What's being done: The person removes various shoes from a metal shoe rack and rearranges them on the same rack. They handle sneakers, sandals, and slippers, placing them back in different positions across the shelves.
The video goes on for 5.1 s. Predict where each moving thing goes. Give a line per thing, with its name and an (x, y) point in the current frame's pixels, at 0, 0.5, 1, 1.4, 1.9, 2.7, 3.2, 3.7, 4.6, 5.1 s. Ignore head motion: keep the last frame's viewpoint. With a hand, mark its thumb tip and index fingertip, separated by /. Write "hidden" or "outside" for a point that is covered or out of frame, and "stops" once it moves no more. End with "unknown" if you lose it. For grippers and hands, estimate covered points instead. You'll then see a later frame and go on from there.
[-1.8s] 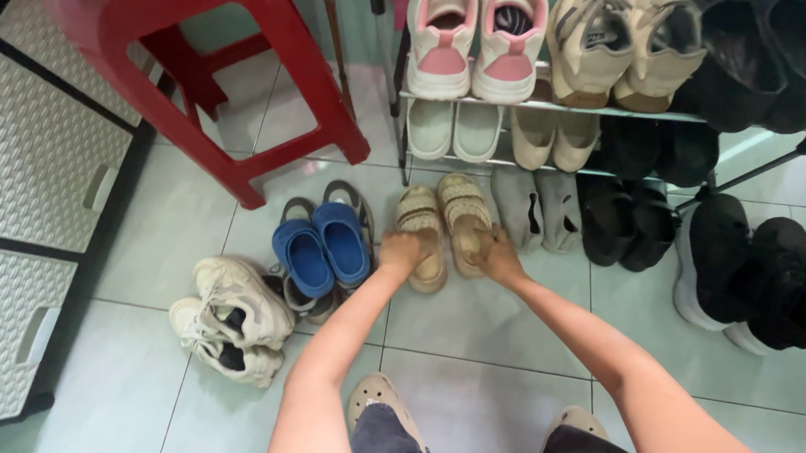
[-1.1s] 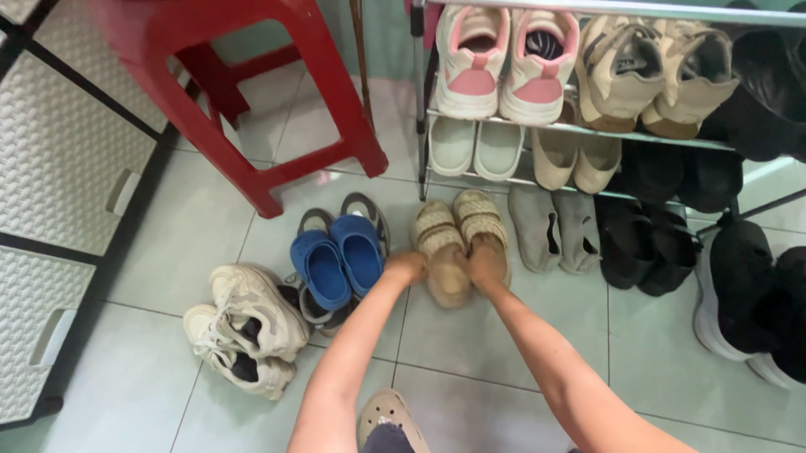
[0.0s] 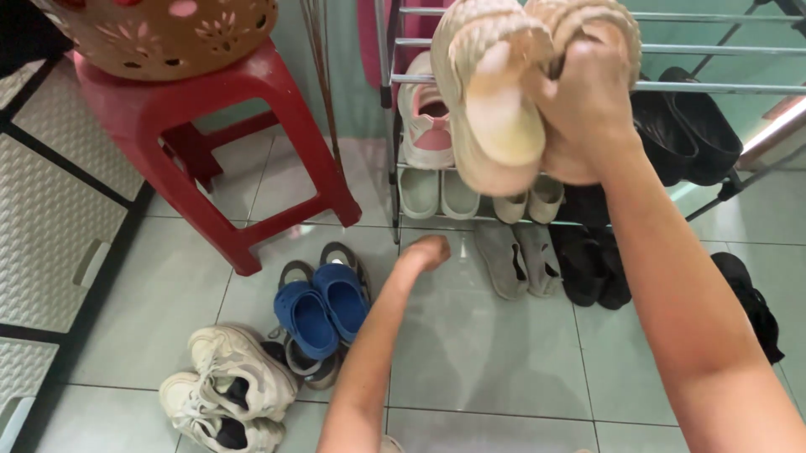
pair of beige platform sandals: (529, 88) (484, 15) (480, 28) stops
light grey knit sneaker: (501, 260) (501, 260) (501, 260) (501, 260) (510, 258) (516, 277) (564, 297) (625, 275) (685, 70) (643, 25)
light grey knit sneaker: (538, 258) (538, 258) (538, 258) (538, 258) (544, 261) (610, 283) outside (752, 57) (728, 44) (718, 35)
left hand: (449, 252)/(445, 251) (461, 248)/(459, 245) (455, 251)/(452, 253) (494, 275)/(493, 271) (523, 304)/(524, 286) (518, 302)/(529, 290) (546, 318)/(560, 311) (583, 329)/(608, 322) (649, 163)/(694, 134) (649, 47)/(682, 22)
right hand: (530, 68)/(557, 65) outside outside (548, 213)/(552, 207) (551, 302)/(552, 280) (627, 280)/(619, 259) outside (805, 65)/outside (739, 92)/(804, 59) (706, 88)/(789, 45)

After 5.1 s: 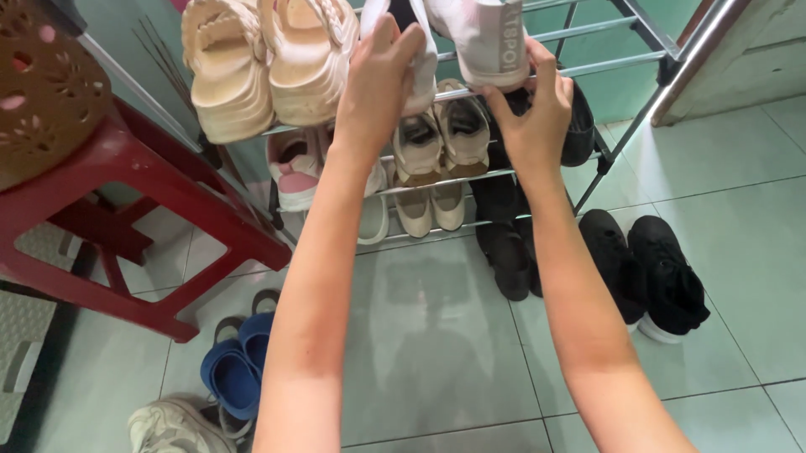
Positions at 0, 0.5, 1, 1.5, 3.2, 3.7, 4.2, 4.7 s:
light grey knit sneaker: (403, 50) (399, 73) stops
light grey knit sneaker: (481, 40) (466, 67) stops
pair of black strap shoes: (510, 260) (510, 260) (510, 260) (522, 251) hidden hidden (587, 56) (587, 56)
left hand: (409, 71)/(416, 46) (421, 66)/(382, 13) (520, 271)/(525, 249) (506, 289)/(511, 273) (468, 283)/(470, 263) (455, 286)/(457, 267) (462, 279)/(464, 260) (468, 262)/(467, 242)
right hand: (480, 92)/(521, 43) (492, 96)/(522, 66) (543, 261)/(545, 249) (518, 289)/(523, 268) unknown

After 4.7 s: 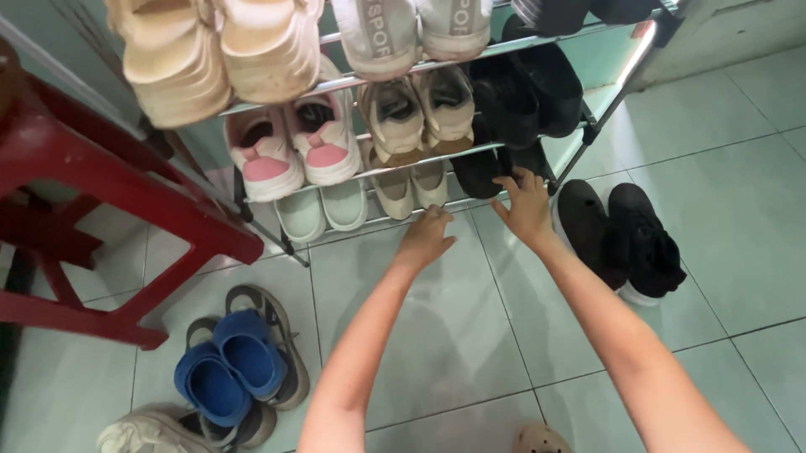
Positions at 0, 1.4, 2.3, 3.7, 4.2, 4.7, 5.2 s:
pair of black slippers: (500, 166) (504, 192) (512, 250) stops
pair of beige ballet flats: (411, 187) (411, 187) (411, 187) (411, 184) (419, 254) (418, 292) (415, 249)
left hand: (453, 241)/(451, 220) (442, 252)/(440, 238) (413, 259)/(409, 248) (381, 259)/(376, 248) (368, 258)/(362, 246) (363, 263)/(357, 251) (359, 266)/(353, 257)
right hand: (494, 199)/(497, 177) (509, 180)/(509, 170) (499, 256)/(509, 248) (411, 208)/(421, 191) (428, 285)/(439, 262) (427, 308)/(441, 288) (417, 282)/(423, 265)

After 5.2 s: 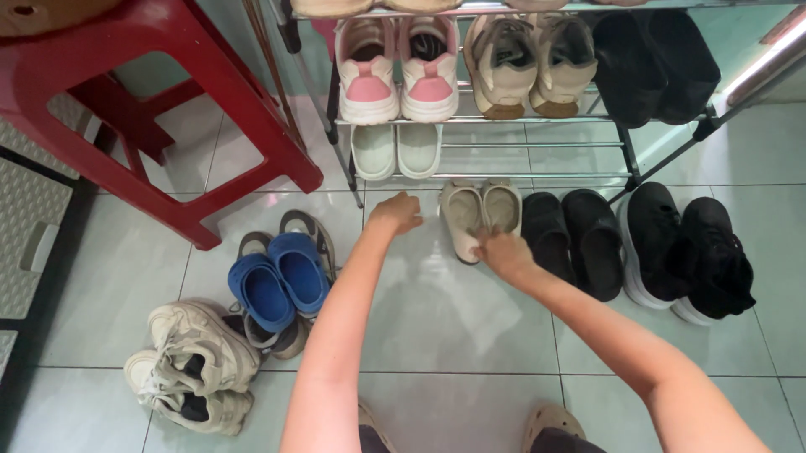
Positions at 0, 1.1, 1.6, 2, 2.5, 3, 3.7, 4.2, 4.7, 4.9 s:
pair of white clogs: (395, 151) (405, 154) (418, 156) (422, 219) (407, 249) (414, 258) stops
pink and white sneaker: (366, 70) (366, 70) (366, 70) (366, 70) (366, 70) (366, 70) (372, 77) (374, 93) (385, 187) (397, 226)
pink and white sneaker: (429, 68) (429, 68) (429, 68) (429, 68) (429, 68) (429, 68) (437, 74) (452, 93) (471, 189) (486, 232)
left hand: (419, 223)/(414, 214) (393, 215)/(388, 192) (379, 196)/(376, 183) (378, 183)/(367, 189) (383, 216)/(372, 215) (382, 160)/(371, 138) (384, 118)/(377, 77) (388, 155)/(380, 119) (393, 248)/(386, 194) (390, 266)/(390, 215)
right hand: (474, 252)/(483, 237) (387, 154)/(398, 133) (414, 150)/(418, 129) (436, 236)/(420, 207) (412, 269)/(407, 244) (420, 221)/(417, 208) (430, 104)/(440, 69) (453, 151)/(462, 113) (482, 264)/(486, 231) (495, 292)/(497, 257)

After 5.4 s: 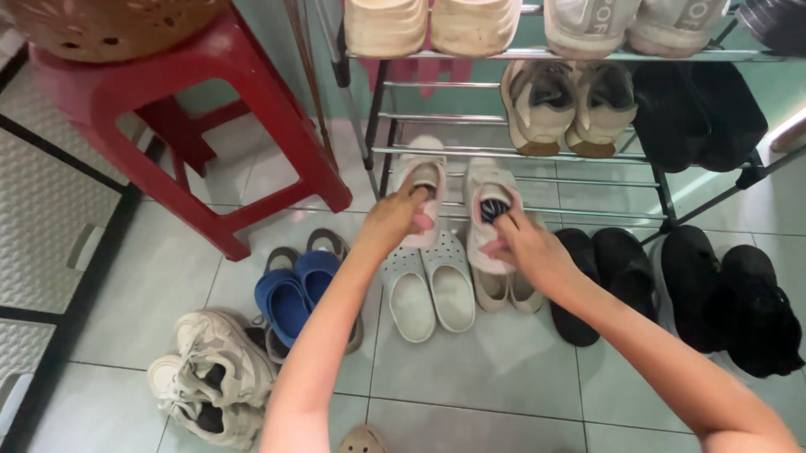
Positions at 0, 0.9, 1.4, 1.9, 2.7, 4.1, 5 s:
pink and white sneaker: (418, 191) (410, 149) stops
pink and white sneaker: (492, 216) (456, 150) stops
beige sneaker with brown sole: (539, 106) (539, 106) (539, 106) (534, 100) (556, 133) (508, 166) (511, 164)
beige sneaker with brown sole: (602, 108) (602, 108) (602, 108) (599, 107) (622, 145) (556, 166) (553, 164)
left hand: (417, 233)/(423, 200) (414, 193)/(412, 168) (441, 196)/(434, 169) (550, 145)/(552, 97) (557, 206)/(569, 189) (502, 201)/(508, 185) (577, 200)/(571, 176)
right hand: (493, 256)/(501, 233) (448, 192)/(448, 170) (491, 197)/(495, 183) (601, 134)/(608, 106) (622, 213)/(630, 199) (560, 202)/(561, 188) (709, 165)/(741, 137)

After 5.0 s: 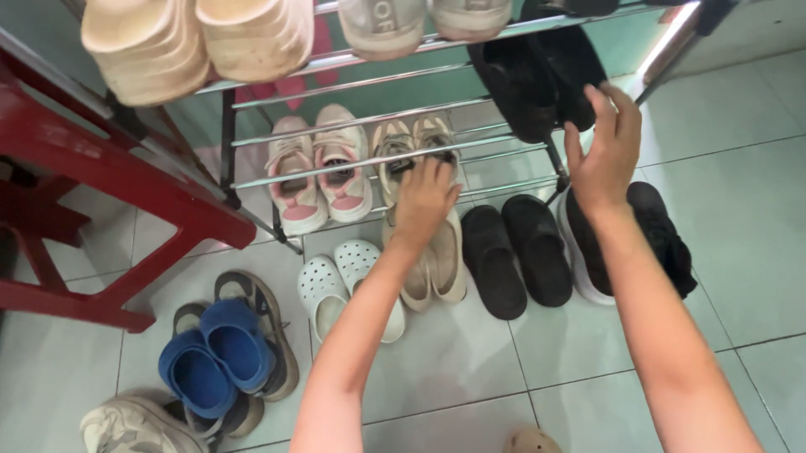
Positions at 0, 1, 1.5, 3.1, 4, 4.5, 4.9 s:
pair of black strap shoes: (586, 8) (586, 8) (586, 8) (586, 8) hidden hidden (671, 106)
black leather loafer: (516, 86) (497, 90) (509, 207) (477, 129) (478, 136) stops
black leather loafer: (576, 76) (565, 115) (567, 245) (521, 118) (520, 129) stops
left hand: (460, 187)/(447, 164) (530, 178)/(532, 153) (505, 309)/(514, 305) (497, 196)/(500, 165) (486, 213)/(491, 175) (483, 214)/(489, 174) (473, 223)/(478, 185)
right hand: (562, 130)/(579, 98) (575, 223)/(581, 215) (585, 328)/(589, 322) (523, 178)/(531, 156) unknown

